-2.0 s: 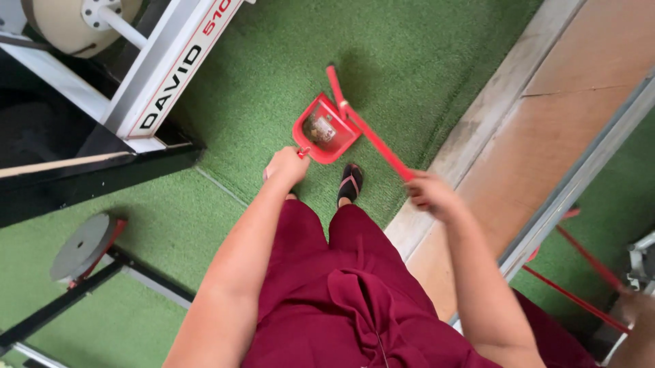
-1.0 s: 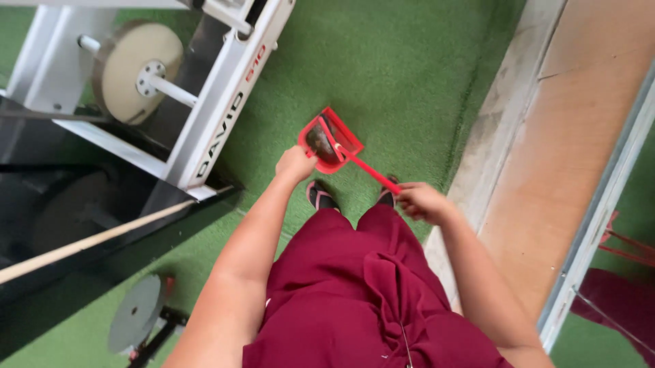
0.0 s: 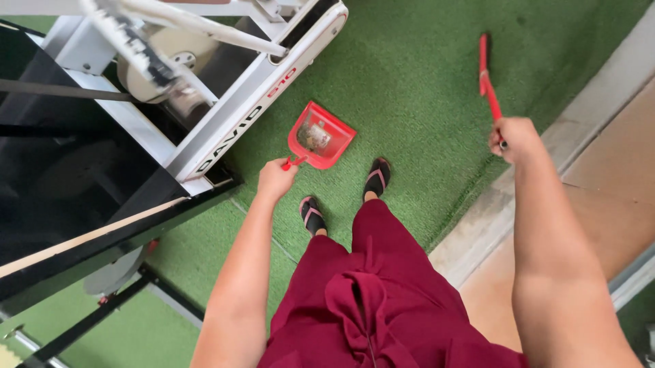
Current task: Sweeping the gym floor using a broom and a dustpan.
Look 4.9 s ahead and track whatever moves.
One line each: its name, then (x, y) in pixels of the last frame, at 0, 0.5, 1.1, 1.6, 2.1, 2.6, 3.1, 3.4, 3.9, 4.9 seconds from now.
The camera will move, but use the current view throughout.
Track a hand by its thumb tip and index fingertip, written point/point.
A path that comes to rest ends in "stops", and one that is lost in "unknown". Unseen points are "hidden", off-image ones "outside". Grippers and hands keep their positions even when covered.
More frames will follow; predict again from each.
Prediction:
red long-handled dustpan: (319, 138) (334, 123) (328, 118) (325, 116) (321, 116) (316, 112) (318, 112) (360, 101) (444, 75) (472, 55)
red broom with black bristles: (489, 92) (358, 151) (450, 21) (357, 119) (421, 105) (400, 120) (357, 134) (413, 112) (598, 74) (579, 54)
left hand: (295, 166)/(291, 164) (323, 150)/(316, 151) (297, 160)/(289, 156) (309, 151)/(300, 148) (290, 141)/(287, 141) (294, 132)/(291, 131) (296, 118)/(294, 121) (322, 112)/(320, 111) (408, 87)/(397, 84) (428, 58)/(414, 53)
right hand: (491, 126)/(495, 128) (381, 193)/(382, 180) (485, 65)/(486, 63) (374, 180)/(379, 155) (487, 153)/(474, 138) (380, 163)/(383, 167) (373, 183)/(371, 180) (431, 162)/(438, 164) (606, 119)/(609, 120) (627, 114)/(611, 104)

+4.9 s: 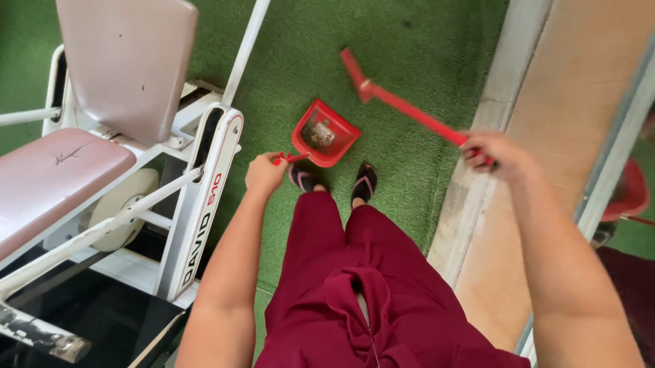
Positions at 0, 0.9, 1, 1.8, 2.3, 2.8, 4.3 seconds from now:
red long-handled dustpan: (324, 136) (253, 99) (253, 93) (263, 91) (323, 41) outside outside
red broom with black bristles: (404, 107) (287, 97) (298, 81) (297, 93) outside outside outside
left hand: (285, 161)/(277, 156) (240, 115)/(236, 118) (239, 114)/(236, 115) (247, 119)/(244, 122) (287, 82)/(285, 83) (359, 39)/(352, 39) (341, 45)/(334, 46)
right hand: (465, 147)/(453, 137) (330, 134)/(327, 123) (349, 118)/(348, 105) (328, 133)/(327, 122) (466, 4)/(464, 6) (480, 9)/(483, 12) outside

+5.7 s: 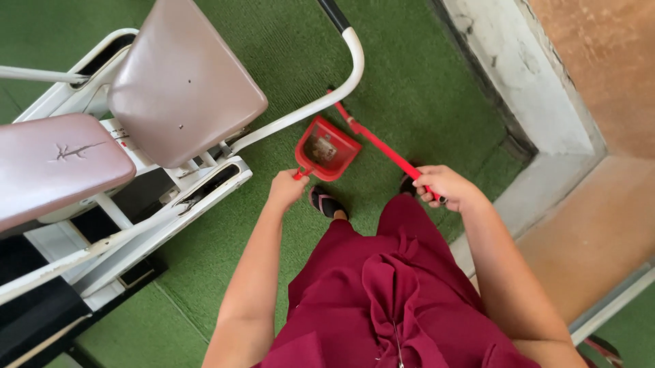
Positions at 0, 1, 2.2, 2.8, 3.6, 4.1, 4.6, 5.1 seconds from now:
red long-handled dustpan: (325, 150) (398, 101) (403, 116) (384, 172) (384, 172) (407, 94) (418, 64) (420, 66)
red broom with black bristles: (379, 144) (433, 36) (440, 123) (498, 103) (451, 143) (470, 27) outside (464, 3)
left hand: (305, 178)/(306, 178) (394, 140)/(386, 143) (401, 134)/(391, 142) (379, 191)/(371, 195) (374, 189)/(368, 192) (399, 135)/(391, 140) (425, 104)/(410, 113) (427, 95)/(418, 107)
right hand: (414, 183)/(411, 182) (464, 80)/(459, 76) (486, 157)/(471, 147) (531, 140)/(532, 136) (521, 160)/(499, 149) (528, 41)/(515, 34) outside outside

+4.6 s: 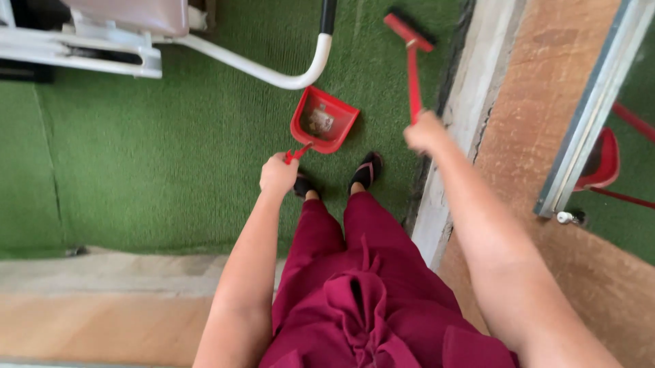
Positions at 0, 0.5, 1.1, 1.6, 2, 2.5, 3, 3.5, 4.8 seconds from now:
red long-handled dustpan: (323, 123) (320, 126) (305, 131) (298, 130) (332, 71) outside outside outside outside
red broom with black bristles: (413, 75) (374, 114) (342, 147) (337, 119) (395, 29) outside outside outside outside
left hand: (295, 159)/(285, 154) (301, 155)/(294, 156) (293, 157)/(289, 162) (281, 149)/(280, 149) (308, 112)/(304, 106) (344, 43)/(332, 43) (364, 7)/(354, 16) (350, 15)/(339, 13) outside
right hand: (412, 133)/(420, 118) (428, 172)/(421, 150) (357, 199)/(359, 182) (367, 171)/(362, 154) (417, 77)/(419, 76) outside (441, 49)/(437, 23) outside outside

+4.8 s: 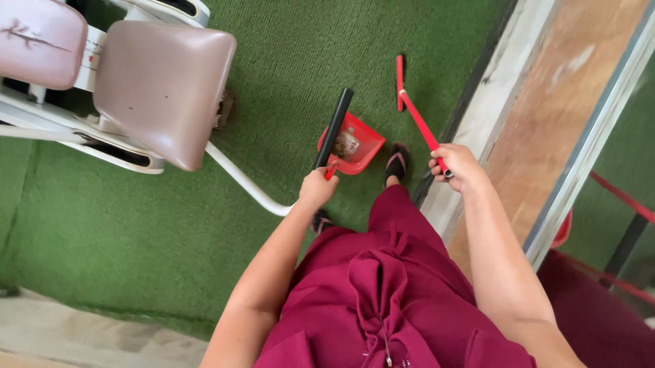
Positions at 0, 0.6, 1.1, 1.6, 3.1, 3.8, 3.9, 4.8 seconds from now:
red long-handled dustpan: (352, 145) (388, 77) (397, 78) (397, 72) (372, 10) outside outside outside
red broom with black bristles: (418, 119) outside (425, 86) outside outside outside outside outside
left hand: (335, 177)/(328, 171) (372, 118)/(358, 116) (391, 103)/(381, 109) (379, 100)/(368, 101) (360, 42)/(354, 51) outside/(352, 12) outside/(355, 5) (342, 7)/(338, 18)
right hand: (434, 153)/(432, 152) (500, 40)/(500, 42) (450, 125)/(445, 118) (534, 32)/(525, 35) outside outside outside outside

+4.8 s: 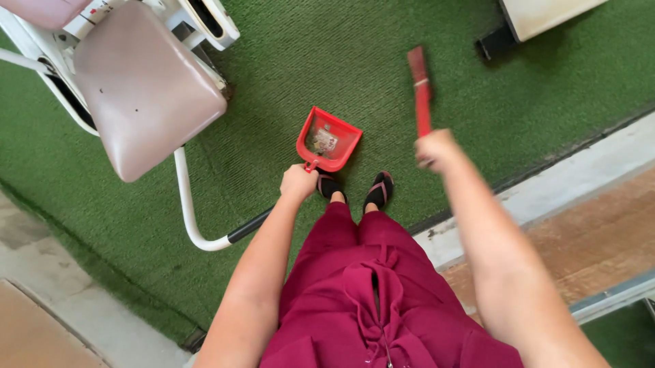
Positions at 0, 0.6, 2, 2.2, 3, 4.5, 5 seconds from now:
red long-handled dustpan: (327, 142) (307, 146) (333, 47) (334, 49) (319, 59) outside outside
red broom with black bristles: (423, 99) (343, 148) (369, 31) (358, 55) (357, 25) outside outside
left hand: (313, 171)/(310, 170) (293, 163)/(288, 164) (325, 73)/(314, 80) (326, 72)/(316, 80) (304, 89)/(300, 98) outside outside
right hand: (418, 144)/(420, 143) (377, 189)/(370, 186) (391, 92)/(393, 85) (395, 89)/(395, 91) (379, 84)/(379, 78) outside outside

